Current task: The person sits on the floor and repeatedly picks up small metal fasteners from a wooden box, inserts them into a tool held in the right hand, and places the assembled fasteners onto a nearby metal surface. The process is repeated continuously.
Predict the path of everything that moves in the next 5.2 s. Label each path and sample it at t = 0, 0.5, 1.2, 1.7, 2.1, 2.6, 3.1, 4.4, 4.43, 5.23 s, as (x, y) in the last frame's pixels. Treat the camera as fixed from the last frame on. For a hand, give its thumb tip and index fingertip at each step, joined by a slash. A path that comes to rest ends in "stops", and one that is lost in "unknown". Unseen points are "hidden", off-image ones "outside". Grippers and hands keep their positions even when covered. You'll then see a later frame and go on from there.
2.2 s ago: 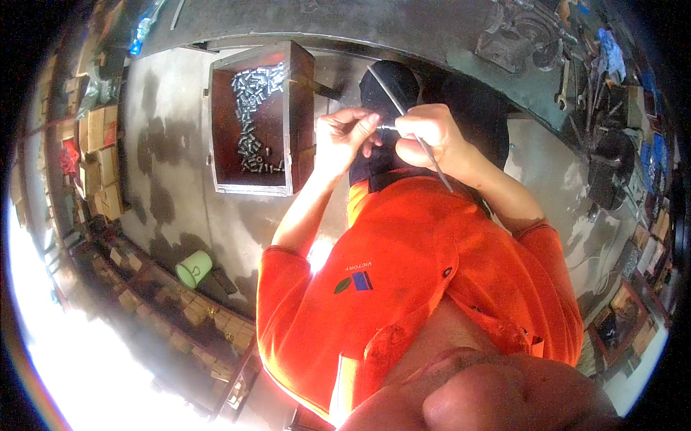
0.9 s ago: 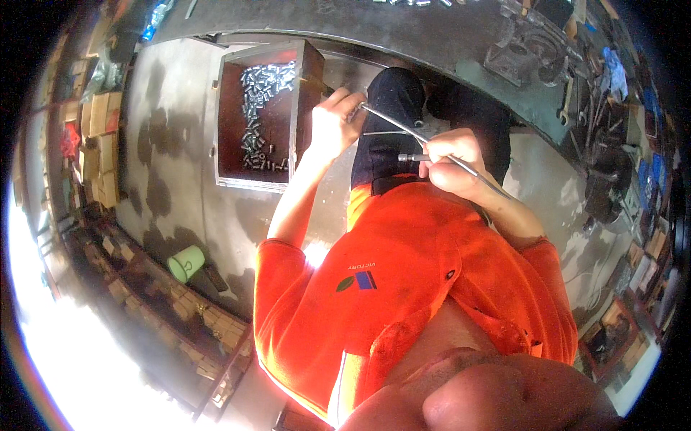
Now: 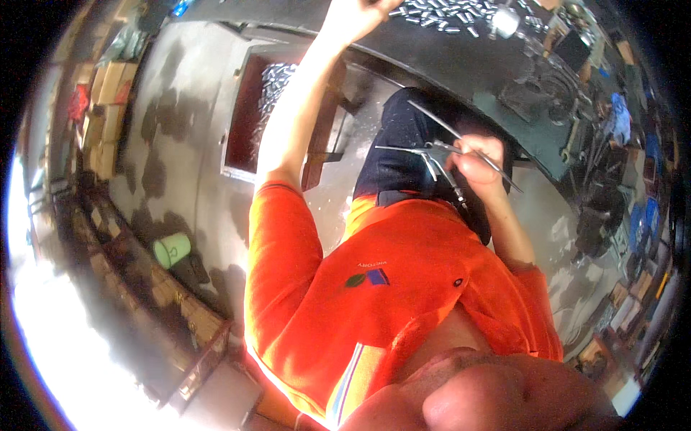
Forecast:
long thin metal file: (468, 142) (449, 144) (446, 151) (450, 151) (452, 153) (445, 150) (438, 151) (449, 167) (447, 166) (445, 159)
short metal plug gauge: (447, 148) (432, 150) (429, 157) (433, 157) (434, 158) (420, 151) (414, 148) (424, 175) (421, 174) (420, 168)
small silver fastener: hidden hidden hidden hidden hidden (378, 133) (396, 144) (378, 128) (374, 128) (369, 113)
left hand: (390, 0)/outside (269, 137)/(264, 134) (266, 122)/(261, 121) (288, 108)/(280, 104) (288, 105)/(278, 99) (365, 131)/(376, 125) (394, 132)/(399, 145) (378, 130)/(382, 118) (378, 130)/(381, 118) (376, 118)/(374, 107)
right hand: (456, 159)/(470, 167) (443, 161)/(456, 167) (436, 168)/(450, 170) (439, 168)/(454, 169) (440, 169)/(455, 170) (432, 164)/(448, 166) (425, 164)/(441, 162) (437, 182)/(451, 186) (435, 180)/(449, 184) (433, 175)/(449, 180)

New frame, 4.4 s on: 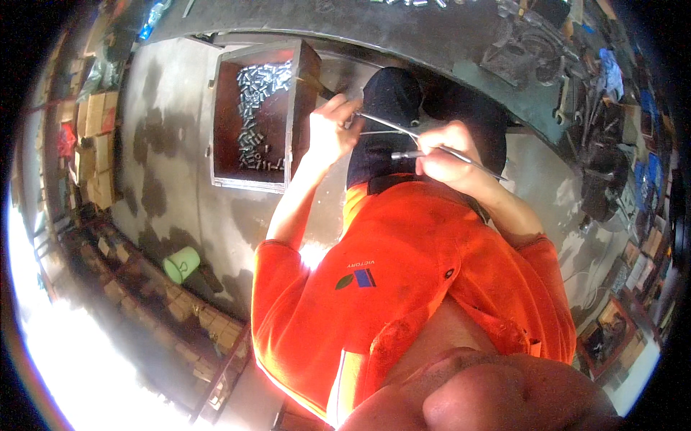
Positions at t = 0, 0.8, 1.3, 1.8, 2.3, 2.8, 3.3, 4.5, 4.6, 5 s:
long thin metal file: (433, 143) (430, 137) (430, 120) (452, 117) (433, 121) (440, 126) (434, 122) (445, 119) (450, 124) (437, 145)
short metal plug gauge: (407, 155) (404, 150) (399, 121) (438, 127) (417, 131) (421, 135) (409, 127) (419, 121) (427, 128) (415, 156)
small silver fastener: (354, 114) (347, 101) (377, 97) hidden hidden hidden hidden hidden hidden hidden
small silver fastener: hidden hidden hidden hidden hidden hidden (374, 114) (383, 109) (363, 100) (361, 105)
left hand: (359, 116)/(360, 104) (355, 105)/(351, 93) (386, 102)/(386, 88) outside (264, 138)/(257, 138) (264, 111)/(265, 105) (356, 106)/(378, 109) (393, 117)/(391, 104) (374, 103)/(370, 94) (366, 106)/(365, 98)
right hand: (422, 160)/(438, 163) (419, 155)/(437, 158) (410, 127)/(421, 132) (446, 137)/(459, 145) (428, 139)/(443, 144) (430, 145)/(445, 145) (421, 138)/(438, 140) (426, 133)/(440, 139) (434, 142)/(450, 145) (430, 165)/(447, 165)

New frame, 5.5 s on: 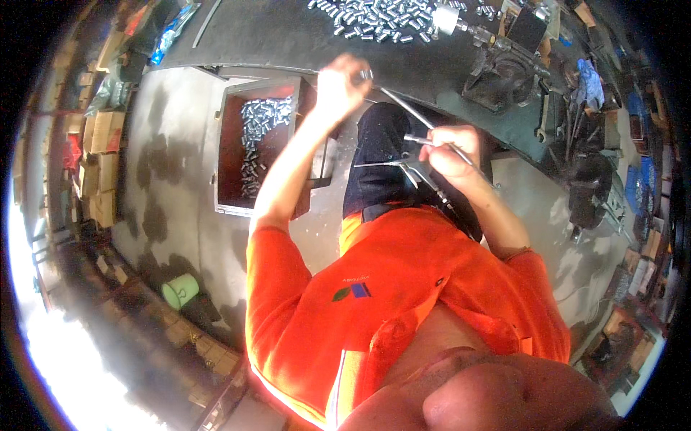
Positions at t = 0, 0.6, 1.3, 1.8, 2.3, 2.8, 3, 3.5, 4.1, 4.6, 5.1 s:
long thin metal file: (442, 135) (430, 126) (429, 133) (426, 136) (431, 141) (413, 149) (417, 152) (424, 147) (418, 167) (440, 140) (426, 152)
short metal plug gauge: (419, 140) (420, 137) (412, 137) (416, 144) (418, 148) (393, 157) (393, 156) (402, 153) (392, 174) (421, 147) (412, 162)
small silver fastener: hidden hidden hidden hidden hidden (351, 152) (374, 155) (369, 142) (361, 141) (338, 23) hidden
left hand: (366, 80)/(366, 69) (411, 129)/(417, 138) (378, 142)/(391, 133) (268, 181)/(264, 177) (274, 178)/(267, 171) (338, 138)/(355, 153) (364, 141)/(375, 159) (373, 148)/(371, 139) (363, 142)/(365, 134) (356, 25)/(342, 12) (244, 129)/(242, 120)
right hand: (428, 149)/(438, 155) (417, 141)/(419, 148) (426, 143)/(438, 148) (428, 149)/(442, 154) (428, 151)/(442, 157) (405, 167)/(421, 166) (406, 168)/(422, 168) (410, 161)/(421, 167) (406, 179)/(421, 181) (429, 157)/(438, 163) (423, 170)/(437, 174)

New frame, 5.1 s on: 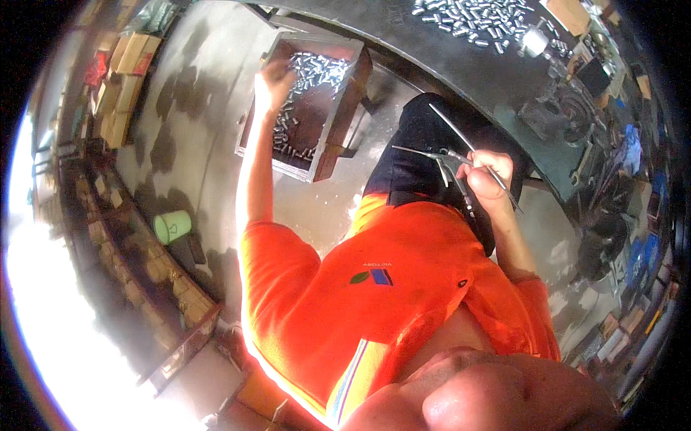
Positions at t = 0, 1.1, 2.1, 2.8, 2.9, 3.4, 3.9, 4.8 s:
long thin metal file: (477, 155) (471, 154) (464, 152) (473, 181) (473, 179) (469, 160) (483, 162) (471, 157)
short metal plug gauge: (461, 159) (453, 156) (446, 148) (449, 184) (447, 183) (444, 149) (463, 159) (454, 158)
small silver fastener: hidden (312, 93) (431, 140) (405, 118) (407, 118) (425, 113) outside hidden
left hand: (293, 74)/(292, 65) (302, 88)/(310, 85) (430, 142)/(434, 132) (406, 121)/(410, 112) (407, 120)/(411, 111) (424, 122)/(429, 109) outside (296, 118)/(290, 115)
right hand: (469, 171)/(480, 179) (459, 169)/(473, 174) (450, 160)/(463, 165) (461, 199)/(479, 200) (460, 196)/(478, 199) (451, 162)/(466, 168) (472, 175)/(484, 180) (459, 173)/(473, 177)

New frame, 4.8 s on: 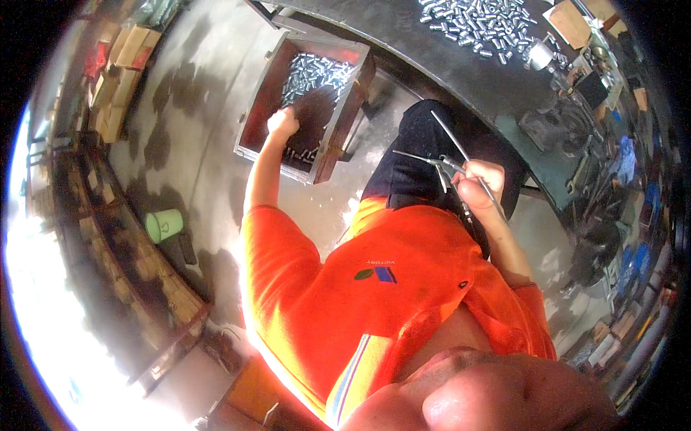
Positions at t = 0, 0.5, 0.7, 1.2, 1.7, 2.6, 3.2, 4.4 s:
long thin metal file: (472, 165) (469, 170) (464, 172) (457, 165) (461, 163) (473, 190) (478, 176) (458, 174)
short metal plug gauge: (455, 166) (451, 169) (444, 168) (438, 161) (445, 162) (449, 190) (455, 176) (444, 179)
small silver fastener: hidden hidden (409, 147) (424, 156) (430, 151) (407, 128) (395, 101) hidden
left hand: (296, 120)/(290, 117) (327, 98)/(334, 96) (402, 135)/(411, 141) (421, 142)/(427, 156) (437, 160)/(441, 152) (408, 134)/(413, 121) (399, 106)/(397, 97) (289, 116)/(289, 110)
right hand: (459, 181)/(473, 185) (457, 182)/(472, 185) (451, 185)/(466, 187) (443, 178)/(457, 180) (447, 168)/(456, 177) (458, 202)/(473, 205) (463, 189)/(477, 193) (451, 192)/(469, 194)

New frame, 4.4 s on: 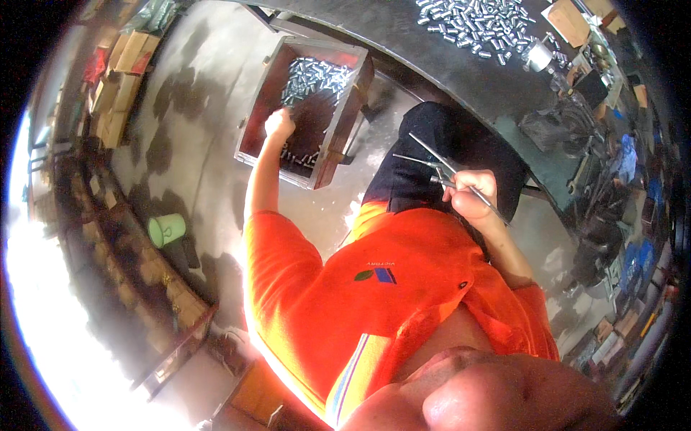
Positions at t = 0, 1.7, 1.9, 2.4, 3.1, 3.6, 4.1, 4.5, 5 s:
long thin metal file: (459, 178) (465, 175) (464, 169) (477, 180) (462, 171) (479, 172) (464, 167) (467, 171) (469, 172)
short metal plug gauge: (445, 183) (447, 166) (449, 165) (457, 182) (439, 163) (461, 175) (449, 172) stops
small silver fastener: hidden (433, 157) (435, 154) (404, 127) (422, 126) hidden hidden hidden hidden
left hand: (289, 119)/(289, 113) (431, 162)/(437, 152) (437, 156)/(441, 152) (411, 131)/(412, 123) (421, 134)/(429, 124) (407, 9)/outside (284, 121)/(279, 120) stops
right hand: (451, 196)/(470, 197) (444, 177)/(462, 185) (442, 175)/(458, 182) (465, 198)/(479, 204) (447, 175)/(459, 180) (466, 187)/(480, 192) (455, 184)/(469, 189) (454, 186)/(471, 190) (456, 190)/(473, 193)

